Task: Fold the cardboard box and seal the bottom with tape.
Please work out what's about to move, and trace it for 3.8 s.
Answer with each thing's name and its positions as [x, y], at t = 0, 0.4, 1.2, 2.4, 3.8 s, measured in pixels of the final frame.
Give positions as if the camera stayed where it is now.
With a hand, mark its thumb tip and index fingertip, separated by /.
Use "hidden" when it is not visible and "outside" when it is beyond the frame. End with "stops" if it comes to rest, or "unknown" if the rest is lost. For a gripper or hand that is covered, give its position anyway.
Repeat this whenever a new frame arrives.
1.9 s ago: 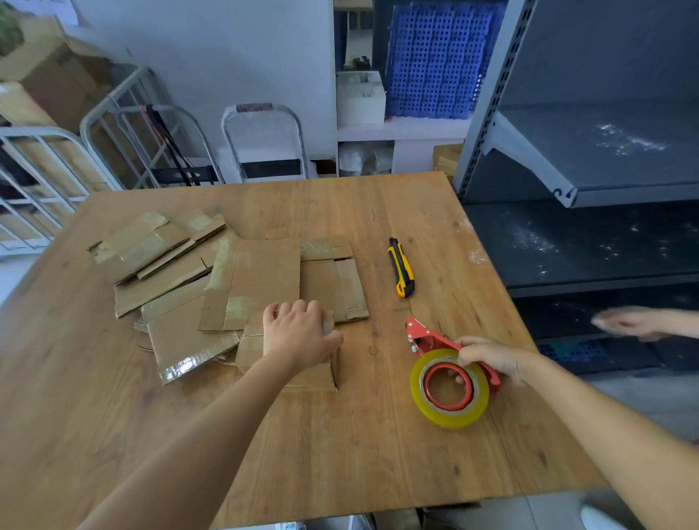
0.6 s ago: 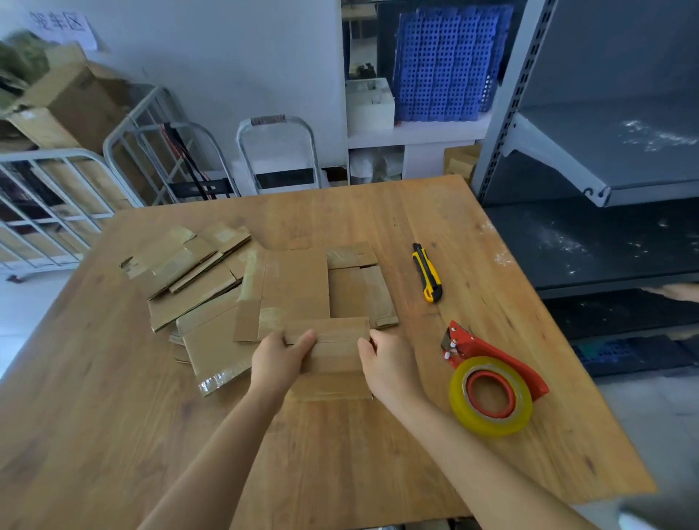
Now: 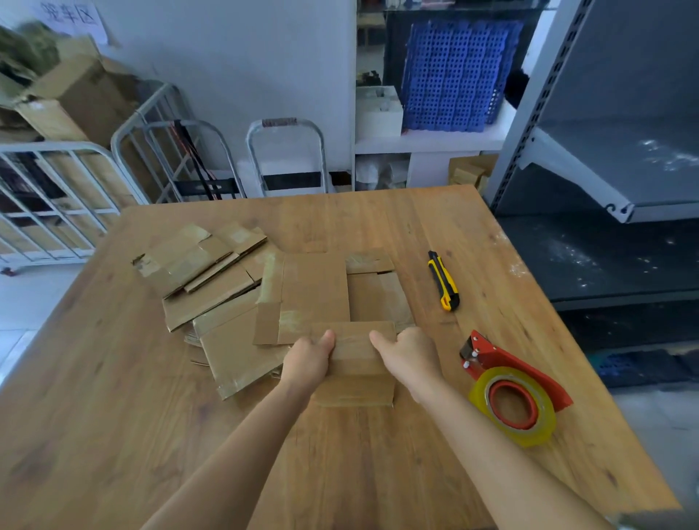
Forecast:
small brown cardboard box: [353, 360] [353, 365] [381, 350] [381, 372] [225, 273]
left hand: [331, 327]/[330, 353] [343, 339]/[332, 347] [336, 373]/[344, 344] [345, 371]/[351, 370] [153, 296]/[142, 280]
right hand: [374, 329]/[390, 357] [378, 320]/[395, 348] [415, 365]/[420, 345] [422, 362]/[431, 382] [270, 260]/[277, 271]

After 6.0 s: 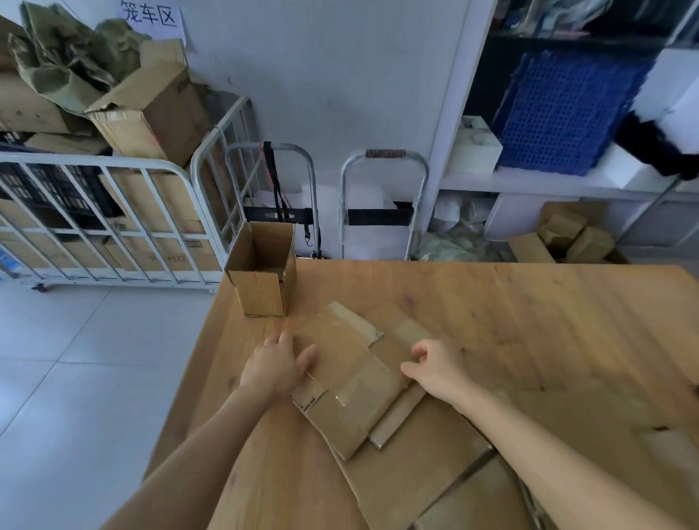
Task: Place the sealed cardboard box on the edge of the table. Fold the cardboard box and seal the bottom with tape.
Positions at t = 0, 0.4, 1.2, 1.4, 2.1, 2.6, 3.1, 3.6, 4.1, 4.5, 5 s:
small brown cardboard box: [347, 377] [348, 384] outside outside outside outside outside outside outside outside outside
left hand: [314, 343]/[292, 337] [320, 350]/[284, 341] outside outside outside outside outside outside outside outside outside
right hand: [401, 362]/[412, 350] [406, 369]/[413, 359] outside outside outside outside outside outside outside outside outside

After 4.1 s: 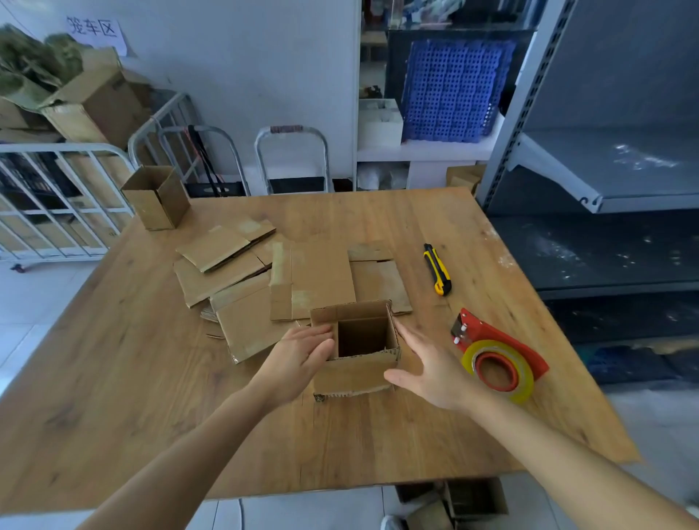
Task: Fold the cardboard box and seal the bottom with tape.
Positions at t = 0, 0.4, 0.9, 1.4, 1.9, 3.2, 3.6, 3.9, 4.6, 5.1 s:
small brown cardboard box: [355, 352] [354, 352] [352, 350] [350, 367] [352, 361] [356, 359] [356, 360] [354, 361] [347, 367] [345, 366]
red tape dispenser with yellow tape roll: [498, 357] [498, 357] [498, 357] [498, 357] [498, 357] [494, 363] [491, 366] [461, 340] [369, 315] [376, 310]
left hand: [329, 336]/[339, 327] [345, 363]/[334, 327] [332, 345]/[305, 292] [337, 353]/[334, 328] [343, 371]/[326, 333] [358, 379]/[338, 329] [359, 382]/[339, 329] [357, 386]/[338, 330] [353, 387]/[336, 331] [348, 363]/[337, 327]
right hand: [384, 371]/[389, 313] [373, 374]/[379, 322] [376, 340]/[397, 289] [377, 379]/[372, 339] [374, 376]/[369, 335] [494, 367]/[500, 349] [496, 369]/[501, 362] [465, 343]/[472, 322] [388, 311]/[372, 278] [391, 309]/[381, 275]

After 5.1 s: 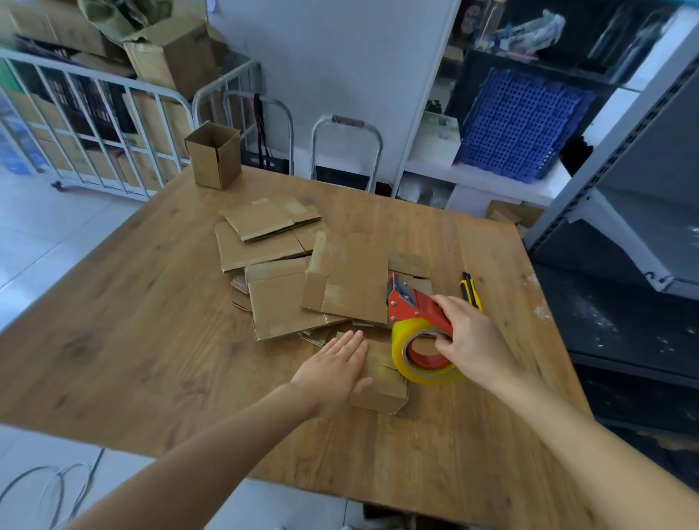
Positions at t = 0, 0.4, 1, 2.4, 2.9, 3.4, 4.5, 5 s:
red tape dispenser with yellow tape roll: [424, 331] [420, 332] [403, 337] [397, 343] [399, 333] [400, 334] [398, 338] [380, 337]
left hand: [374, 374]/[368, 334] [367, 281]/[378, 305] [348, 321]/[352, 329] [322, 335]/[324, 340] [343, 350]/[326, 339] [344, 358]/[326, 341] [318, 332]/[319, 353] [319, 346]/[320, 358]
right hand: [431, 332]/[429, 295] [429, 335]/[426, 296] [434, 344]/[414, 301] [407, 366]/[382, 316] [409, 346]/[391, 299] [409, 346]/[380, 306] [412, 350]/[379, 313] [392, 341]/[355, 313]

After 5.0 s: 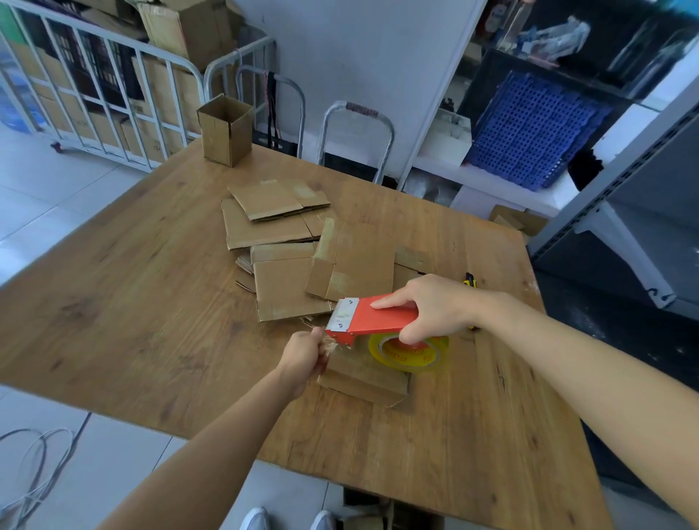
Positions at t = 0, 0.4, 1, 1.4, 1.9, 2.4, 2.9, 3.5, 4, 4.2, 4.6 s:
small brown cardboard box: [365, 375] [365, 375] [365, 375] [365, 375] [365, 375] [365, 375] [370, 378] [372, 376] [367, 365] [370, 361] [381, 369]
red tape dispenser with yellow tape roll: [391, 327] [389, 327] [377, 320] [382, 323] [381, 323] [384, 326] [383, 325] [395, 331] [440, 354] [454, 367] [451, 370]
left hand: [322, 331]/[323, 344] [345, 365]/[333, 348] [348, 364]/[322, 332] [338, 343]/[337, 346] [325, 335]/[325, 347] [328, 342]/[301, 347] [361, 381]/[355, 322] [365, 378]/[361, 325] [363, 379]/[360, 321] [365, 379]/[361, 320] [396, 388]/[393, 308]
right hand: [399, 332]/[364, 301] [393, 323]/[365, 295] [384, 321]/[355, 289] [392, 333]/[361, 298] [396, 334]/[363, 299] [395, 333]/[362, 299] [393, 334]/[360, 299] [413, 355]/[380, 296] [455, 393]/[427, 323] [467, 404]/[437, 336] [463, 404]/[434, 338]

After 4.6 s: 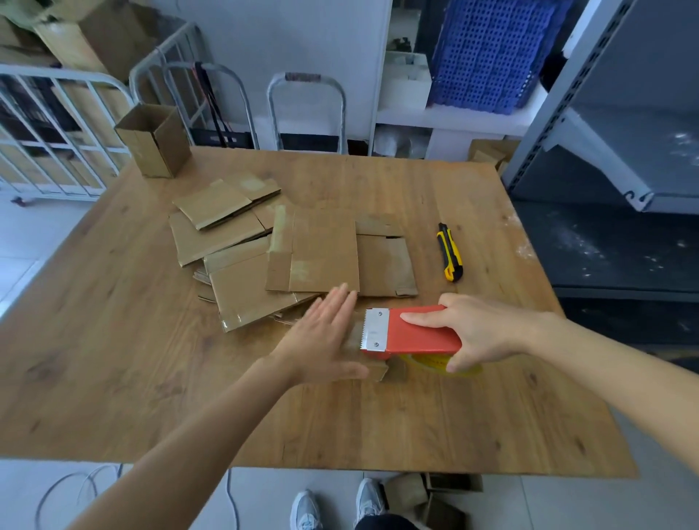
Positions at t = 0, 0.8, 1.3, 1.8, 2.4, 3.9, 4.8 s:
red tape dispenser with yellow tape roll: [421, 335] [470, 359] [465, 362] [472, 361] [483, 369] [463, 382] [488, 381]
left hand: [369, 367]/[351, 287] [364, 386]/[360, 301] [374, 383]/[361, 304] [396, 345]/[355, 304] [401, 349]/[356, 308] [395, 351]/[357, 312] [393, 347]/[359, 313]
right hand: [439, 366]/[398, 306] [491, 406]/[452, 329] [482, 408]/[445, 335] [490, 409]/[449, 333] [499, 407]/[463, 341] [455, 385]/[431, 354] [505, 375]/[507, 378]

